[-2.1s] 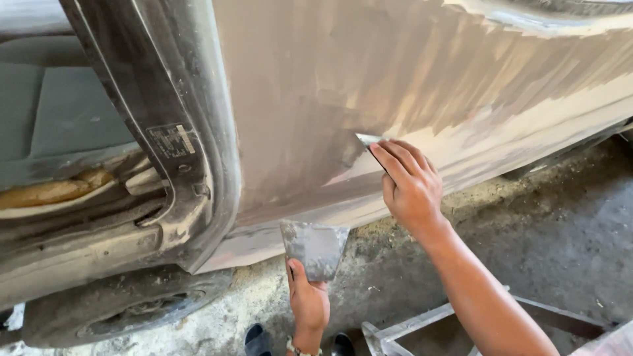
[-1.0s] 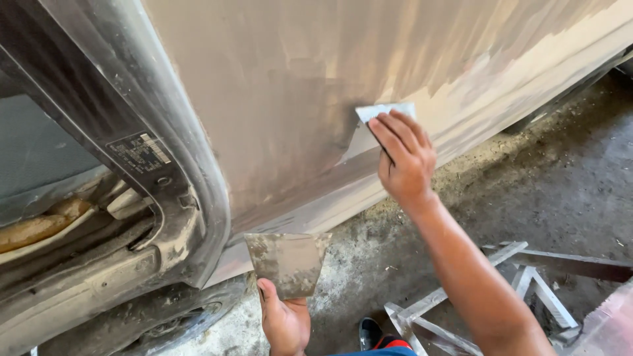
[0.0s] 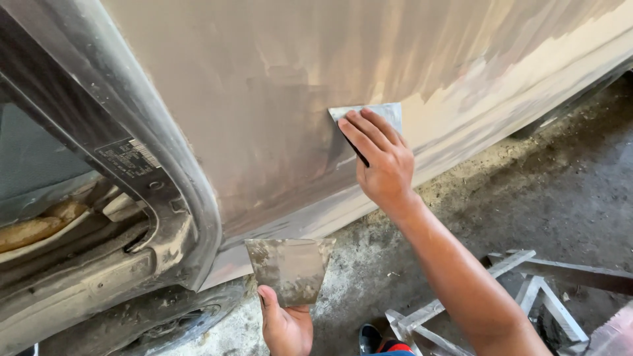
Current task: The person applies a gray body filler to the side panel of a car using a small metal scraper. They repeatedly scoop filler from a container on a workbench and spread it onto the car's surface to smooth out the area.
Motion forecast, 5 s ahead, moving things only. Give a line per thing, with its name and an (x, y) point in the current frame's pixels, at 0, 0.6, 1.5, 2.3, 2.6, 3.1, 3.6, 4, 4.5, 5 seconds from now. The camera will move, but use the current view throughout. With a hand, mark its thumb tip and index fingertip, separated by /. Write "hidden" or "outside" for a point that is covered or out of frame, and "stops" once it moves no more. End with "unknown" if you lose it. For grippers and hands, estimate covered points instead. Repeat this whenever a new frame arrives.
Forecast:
metal scraper with gray filler patch: (290, 269) (287, 267) (312, 260) (298, 270) (299, 271) (292, 272) (294, 268) (305, 260) (341, 259) (344, 249)
metal scraper: (366, 129) (384, 141) (399, 120) (358, 187) (360, 170) (385, 137) (349, 192) (361, 247) (371, 254) (370, 283)
left hand: (259, 289)/(267, 262) (258, 288)/(268, 261) (283, 280)/(290, 253) (271, 297)/(275, 269) (270, 294)/(276, 268) (263, 294)/(267, 266) (262, 289)/(269, 262) (279, 284)/(283, 256) (326, 282)/(321, 253) (328, 274)/(326, 246)
right hand: (362, 142)/(344, 124) (374, 156)/(361, 145) (389, 137)/(376, 121) (354, 199)/(342, 184) (354, 187)/(341, 171) (377, 159)/(373, 139) (347, 202)/(334, 192) (367, 251)/(357, 232) (390, 268)/(371, 247) (399, 284)/(378, 268)

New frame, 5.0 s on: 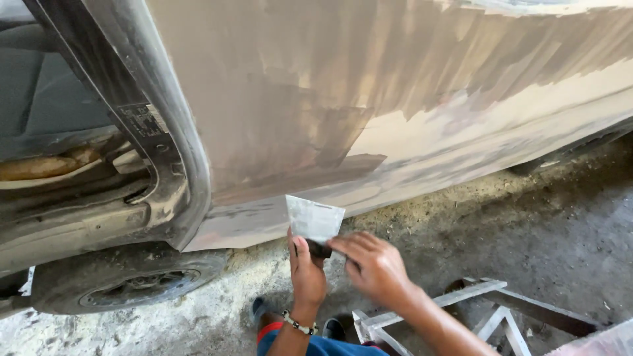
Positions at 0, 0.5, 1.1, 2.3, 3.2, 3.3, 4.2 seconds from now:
metal scraper with gray filler patch: (314, 223) (299, 219) (282, 223) (281, 227) (288, 224) (289, 220) (316, 213)
metal scraper: (324, 249) (383, 124) (359, 168) (378, 130) (361, 176) (388, 145) (361, 229)
left hand: (294, 240)/(299, 220) (271, 227)/(290, 208) (253, 233)/(264, 215) (253, 237)/(266, 217) (260, 229)/(273, 212) (261, 229)/(270, 212) (297, 226)/(296, 209)
right hand: (350, 255)/(333, 237) (385, 134)/(376, 120) (349, 174)/(343, 163) (370, 147)/(362, 123) (364, 182)/(350, 172) (386, 160)/(376, 149) (369, 222)/(367, 214)

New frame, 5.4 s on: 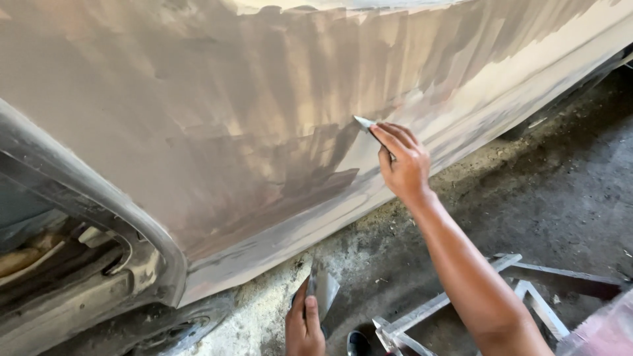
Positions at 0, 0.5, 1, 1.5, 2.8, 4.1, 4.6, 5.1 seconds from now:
metal scraper with gray filler patch: (322, 290) (315, 281) (307, 283) (314, 274) (312, 267) (292, 276) (292, 281) (280, 287)
metal scraper: (372, 131) (356, 181) (394, 135) (376, 175) (346, 191) (330, 148) (331, 138) (312, 164)
left hand: (309, 297)/(311, 276) (299, 287)/(301, 271) (287, 287)/(289, 272) (295, 278)/(299, 263) (292, 272)/(305, 255) (271, 286)/(274, 268) (268, 293)/(271, 274) (256, 302)/(259, 283)
right hand: (384, 141)/(377, 127) (345, 188)/(343, 177) (388, 149)/(385, 135) (371, 182)/(366, 172) (346, 198)/(333, 191) (325, 165)/(305, 149) (325, 153)/(305, 139) (318, 179)/(294, 170)

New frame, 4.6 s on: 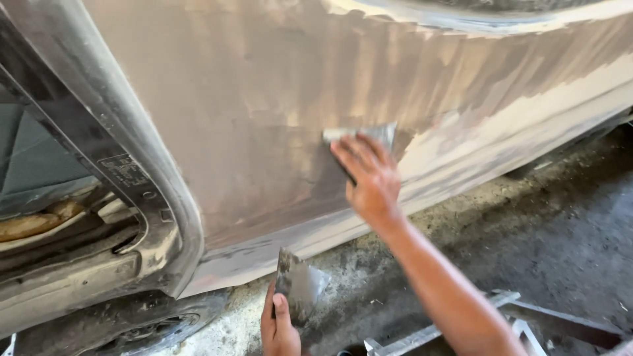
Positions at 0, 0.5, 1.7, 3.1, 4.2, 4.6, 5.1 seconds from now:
metal scraper with gray filler patch: (300, 285) (288, 289) (286, 288) (250, 299) (216, 307) (221, 309) (213, 311)
metal scraper: (358, 146) (334, 170) (311, 181) (220, 78) (249, 137) (249, 200) (232, 154)
left hand: (276, 294)/(279, 276) (264, 302)/(266, 285) (262, 296)/(267, 277) (221, 307)/(237, 281) (184, 313)/(203, 290) (189, 314)/(208, 292) (182, 321)/(198, 299)
right hand: (349, 160)/(334, 145) (338, 186)/(317, 174) (311, 192)/(287, 178) (225, 96)/(177, 66) (257, 153)/(227, 139) (243, 209)/(225, 197) (234, 172)/(209, 158)

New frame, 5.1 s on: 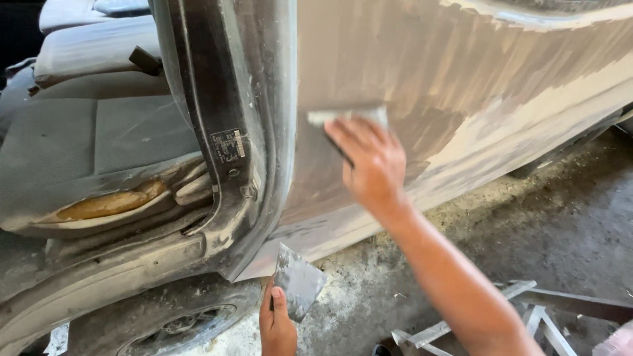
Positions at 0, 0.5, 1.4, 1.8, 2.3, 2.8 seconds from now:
metal scraper with gray filler patch: (298, 281) (295, 282) (326, 269) (368, 251) (410, 235) (405, 227)
metal scraper: (347, 129) (339, 174) (393, 236) (411, 265) (475, 272) (480, 240)
left hand: (275, 287)/(280, 271) (273, 288)/(278, 274) (303, 265)/(309, 251) (346, 249)/(352, 247) (388, 243)/(388, 230) (391, 249)/(376, 228)
right hand: (345, 144)/(328, 131) (331, 188)/(320, 173) (409, 233)/(404, 216) (424, 255)/(414, 243) (484, 263)/(474, 246) (487, 230)/(476, 211)

